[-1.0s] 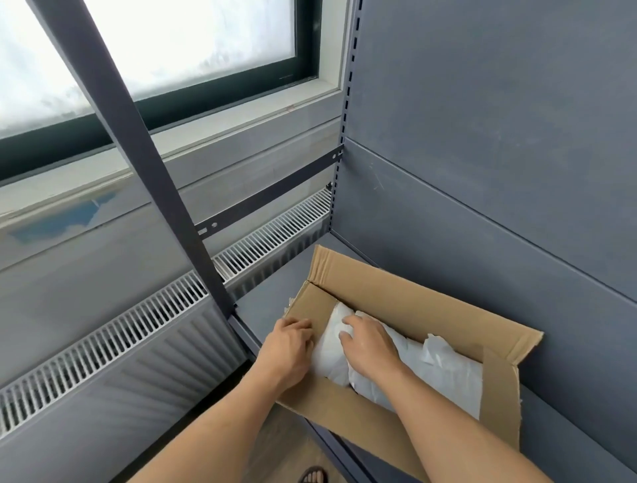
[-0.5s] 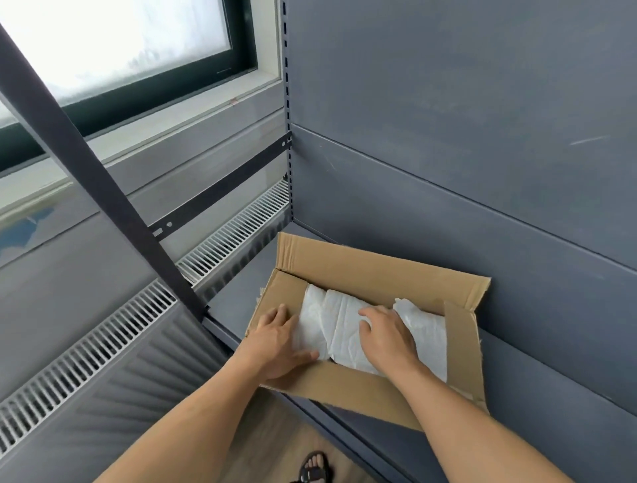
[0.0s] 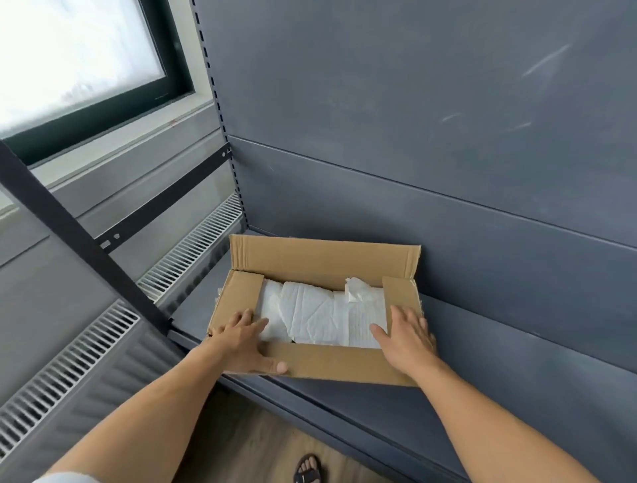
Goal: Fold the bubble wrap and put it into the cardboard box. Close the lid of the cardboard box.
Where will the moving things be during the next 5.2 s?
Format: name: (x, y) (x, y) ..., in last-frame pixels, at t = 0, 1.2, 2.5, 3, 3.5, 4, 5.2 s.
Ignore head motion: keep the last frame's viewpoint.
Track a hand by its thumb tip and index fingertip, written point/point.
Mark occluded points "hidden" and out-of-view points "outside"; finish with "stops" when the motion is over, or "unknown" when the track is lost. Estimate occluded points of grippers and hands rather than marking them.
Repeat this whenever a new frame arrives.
brown cardboard box: (318, 317) (324, 309) (320, 302) (322, 313) (320, 311) (318, 306) (323, 311)
left hand: (289, 368)/(268, 318) (299, 320)/(271, 322) (292, 306)/(276, 298) (296, 305)/(281, 273) (305, 304)/(296, 286) (296, 294)/(285, 269) (264, 298)/(244, 277)
right hand: (374, 321)/(393, 304) (366, 331)/(387, 327) (346, 274)/(364, 235) (351, 317)/(363, 285) (332, 311)/(353, 287) (333, 302)/(336, 281) (390, 303)/(401, 281)

